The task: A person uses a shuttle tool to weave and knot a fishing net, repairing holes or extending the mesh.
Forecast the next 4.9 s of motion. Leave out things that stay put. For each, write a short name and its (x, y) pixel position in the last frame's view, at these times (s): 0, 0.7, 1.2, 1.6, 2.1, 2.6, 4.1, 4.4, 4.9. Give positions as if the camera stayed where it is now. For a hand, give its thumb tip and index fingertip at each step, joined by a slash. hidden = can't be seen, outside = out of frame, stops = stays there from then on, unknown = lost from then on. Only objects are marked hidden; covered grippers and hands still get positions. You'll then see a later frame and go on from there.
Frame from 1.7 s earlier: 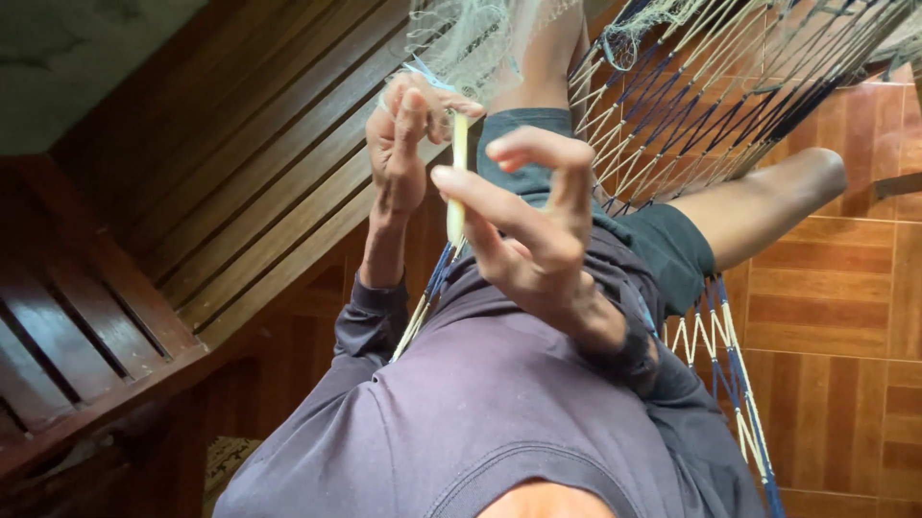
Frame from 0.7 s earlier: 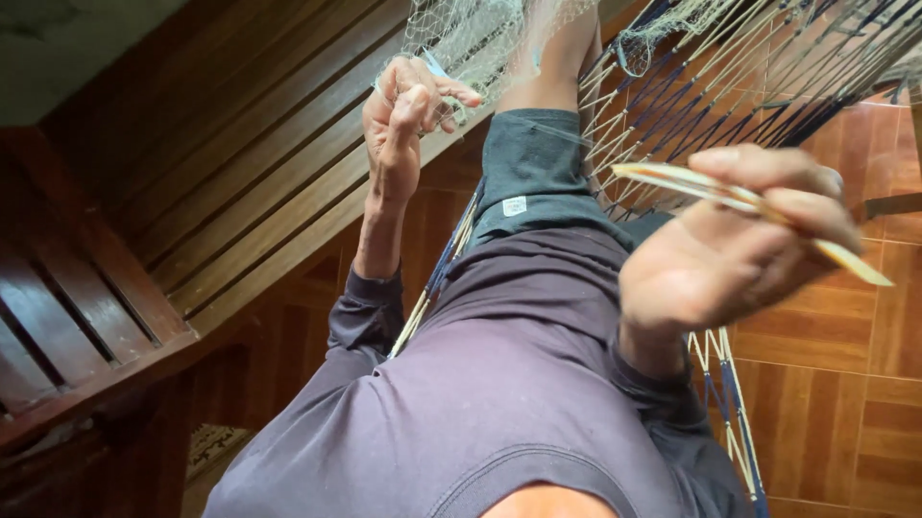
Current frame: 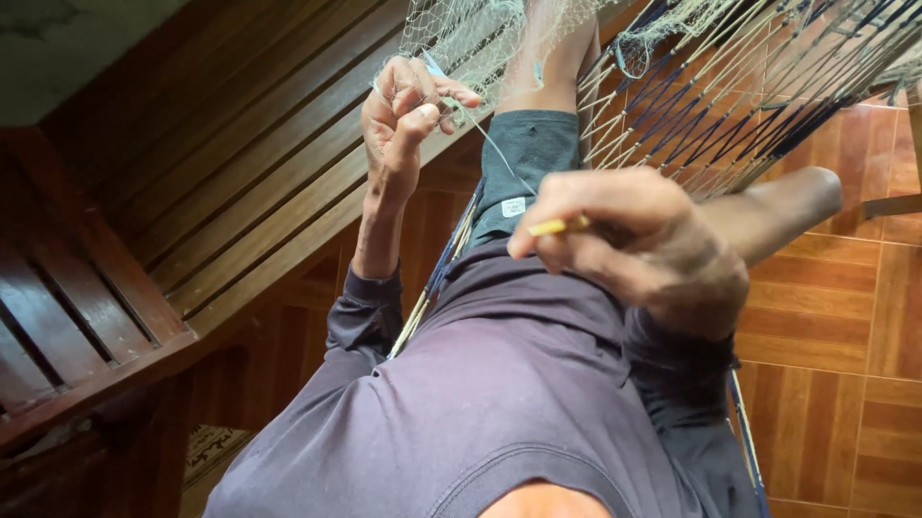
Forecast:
yellow netting shuttle: (565, 224) (228, 122) (450, 195) (541, 225) (517, 113) (507, 117) (492, 118) (524, 192) (514, 108)
pale green fishing net: (475, 39) (578, 20) (467, 48) (472, 39) (486, 36) (486, 28) (495, 28) stops
small scissors: (441, 76) (437, 95) (435, 107) (433, 101) hidden hidden hidden hidden hidden
left hand: (431, 103)/(423, 112) (435, 109)/(414, 67) (426, 71)/(410, 109) (421, 58)/(405, 103) (429, 68)/(418, 108) (429, 67)/(418, 106) (439, 74)/(423, 108) (431, 66)/(420, 100) (445, 78)/(424, 118)
right hand: (547, 249)/(516, 250) (328, 110)/(304, 121) unknown

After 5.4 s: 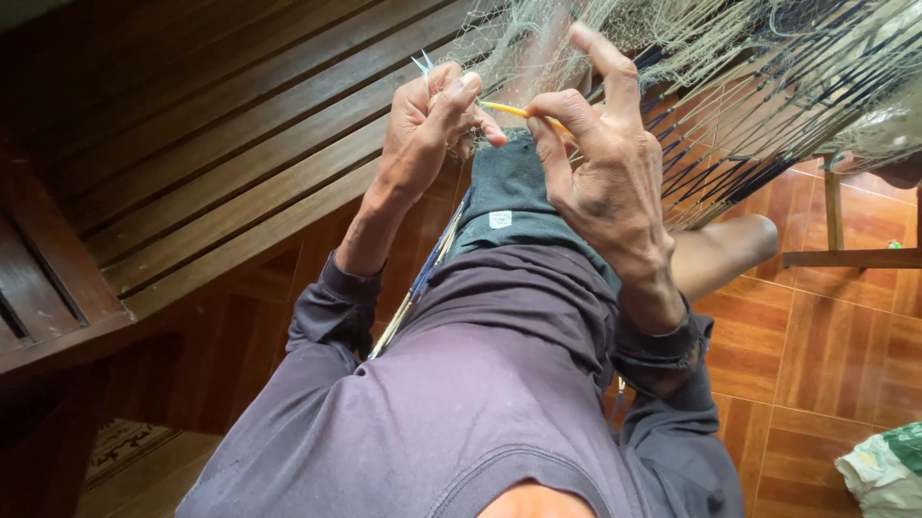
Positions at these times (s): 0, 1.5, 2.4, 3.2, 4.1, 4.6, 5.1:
yellow netting shuttle: (530, 115) (535, 152) (550, 170) (477, 260) (459, 294) (454, 273) (409, 279)
pale green fishing net: (530, 46) (549, 70) (498, 58) (481, 81) (505, 79) stops
small scissors: (431, 73) (450, 89) hidden hidden hidden hidden hidden
left hand: (479, 81)/(448, 120) (517, 114)/(487, 138) (425, 73)/(425, 98) (411, 66)/(424, 88) (434, 70)/(439, 97) (437, 73)/(436, 98) (457, 93)/(435, 95)
right hand: (534, 118)/(532, 116) (548, 143)/(551, 122) (530, 180)/(527, 151) (480, 260)/(450, 238) (449, 266)/(433, 248) (460, 252)/(437, 235) (427, 255)/(397, 241)

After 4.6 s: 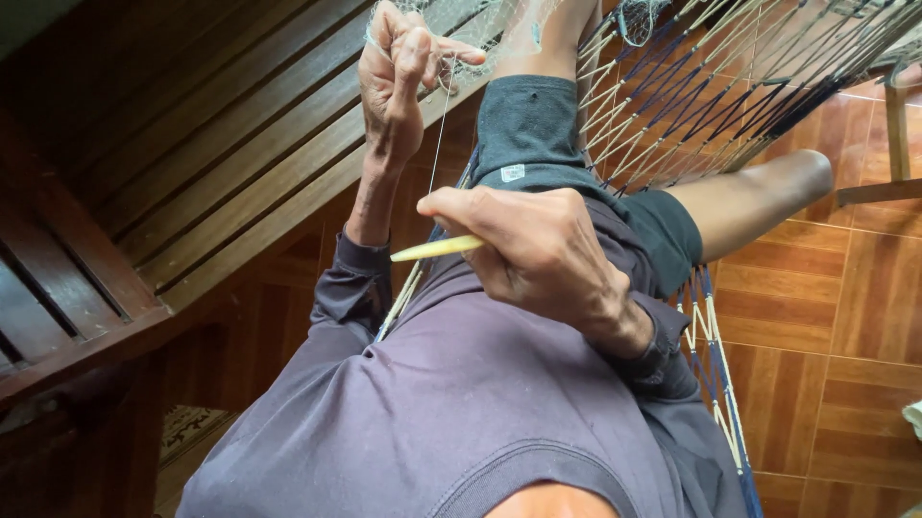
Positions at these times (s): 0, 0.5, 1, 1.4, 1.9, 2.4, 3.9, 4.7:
yellow netting shuttle: (449, 246) (404, 256) (392, 255) (535, 201) (504, 111) (525, 20) (494, 35) (479, 61)
pale green fishing net: (490, 23) (493, 21) (498, 22) (494, 20) (497, 18) (464, 8) (486, 4) (489, 16)
left hand: (416, 32)/(420, 61) (440, 52)/(418, 57) (459, 47)/(426, 54) (421, 22)/(426, 38) (424, 25)/(416, 47) (432, 31)/(423, 58) (442, 39)/(437, 68) (447, 45)/(440, 75)
right hand: (455, 223)/(427, 207) (421, 230)/(387, 218) (418, 224)/(378, 208) (524, 173)/(501, 135) (519, 129)/(530, 118) (509, 26)/(490, 5) (514, 33)/(515, 36) (494, 52)/(494, 49)

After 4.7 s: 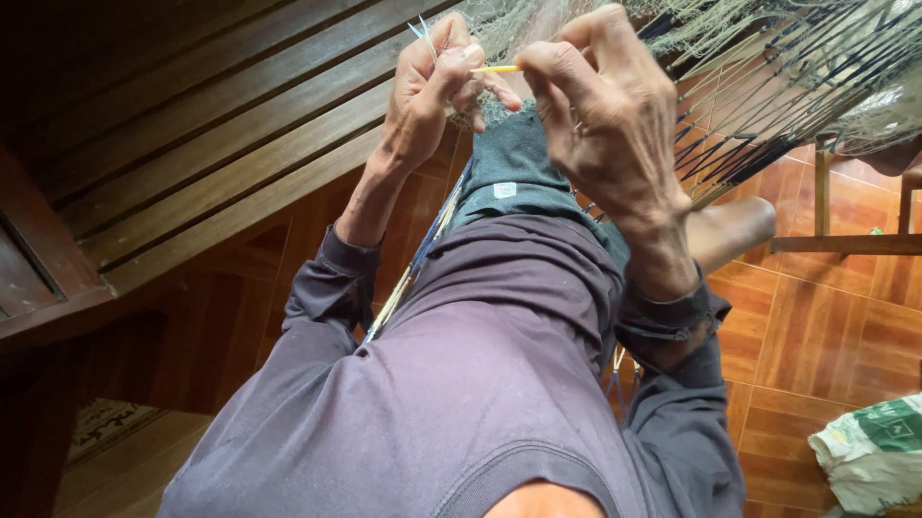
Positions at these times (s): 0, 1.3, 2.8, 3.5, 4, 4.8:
yellow netting shuttle: (510, 69) (630, 140) (602, 256) (527, 252) (531, 123) (592, 144)
pale green fishing net: (519, 29) (521, 33) (521, 31) (519, 34) (529, 32) (545, 56)
small scissors: (431, 46) hidden hidden hidden hidden (474, 61)
left hand: (476, 49)/(461, 77) (447, 39)/(440, 59) (441, 18)/(443, 53) (436, 12)/(435, 66) (441, 17)/(442, 41) (444, 26)/(436, 45)
right hand: (524, 64)/(526, 60) (587, 137)/(585, 117) (551, 244)/(539, 239) (531, 245)/(491, 247) (545, 112)/(474, 87) (573, 111)/(561, 109)

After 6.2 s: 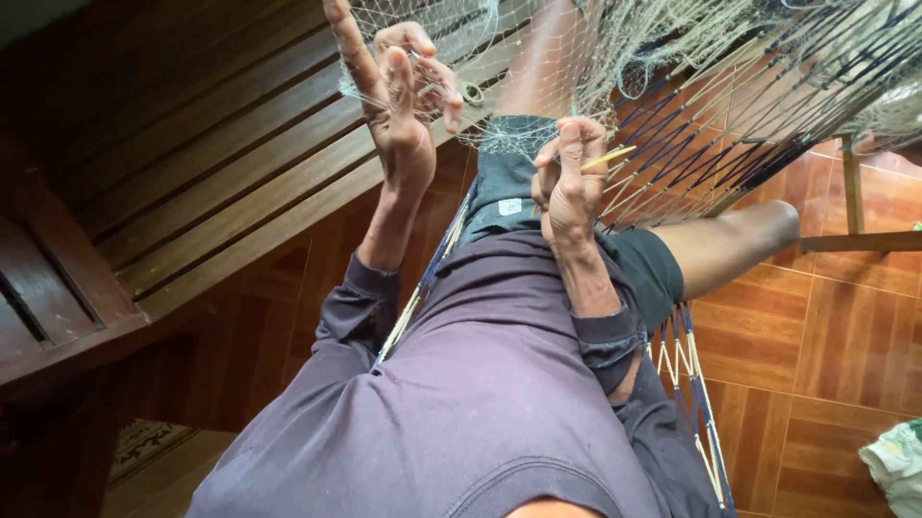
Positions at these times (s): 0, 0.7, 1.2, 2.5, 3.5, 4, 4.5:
left hand: (398, 57)/(330, 5) (400, 56)/(338, 6) (414, 53)/(344, 2) (461, 71)/(361, 12) (451, 83)/(346, 25) (453, 84)/(347, 30) (454, 91)/(348, 35)

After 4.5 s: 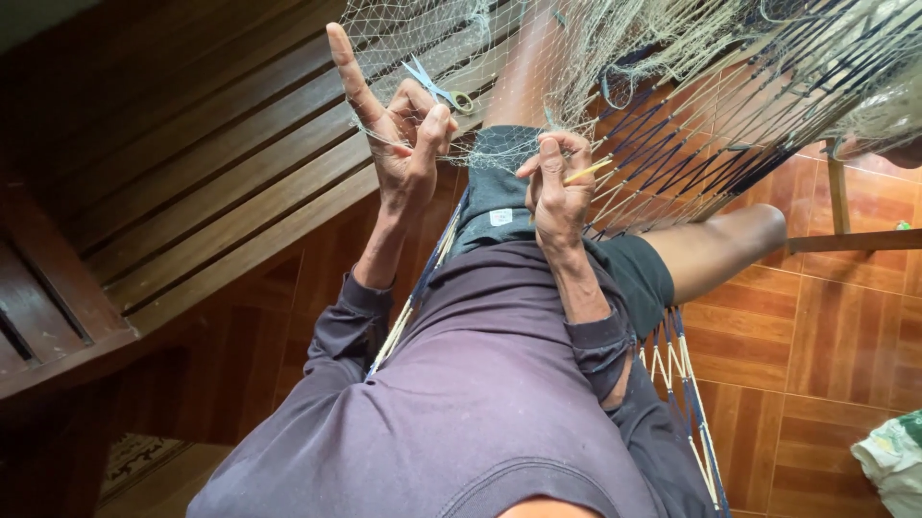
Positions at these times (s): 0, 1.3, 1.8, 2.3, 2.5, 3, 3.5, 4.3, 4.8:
yellow netting shuttle: (579, 174) (577, 173) (578, 174) (577, 172) (577, 173) (583, 168) (579, 173) (537, 159) (538, 166)
pale green fishing net: (511, 66) (521, 69) (521, 64) (518, 60) (523, 64) (516, 68) (491, 53) (484, 54) (456, 56)
small scissors: (438, 91) (436, 88) (438, 86) (439, 87) (430, 83) (429, 87) (427, 89) (421, 76) (446, 88)
left hand: (440, 101)/(332, 46) (445, 101)/(344, 43) (439, 97)/(337, 43) (438, 82)/(341, 20) (451, 87)/(350, 23) (480, 101)/(359, 27) (471, 103)/(347, 33) (445, 80)/(324, 30) (443, 82)/(324, 31)
right hand: (553, 144)/(548, 139) (548, 144)/(544, 141) (548, 145)/(542, 142) (542, 145)/(538, 142) (549, 141)/(542, 135) (557, 135)/(550, 130) (584, 145)/(568, 134) (546, 170)/(536, 170) (547, 181)/(534, 180)

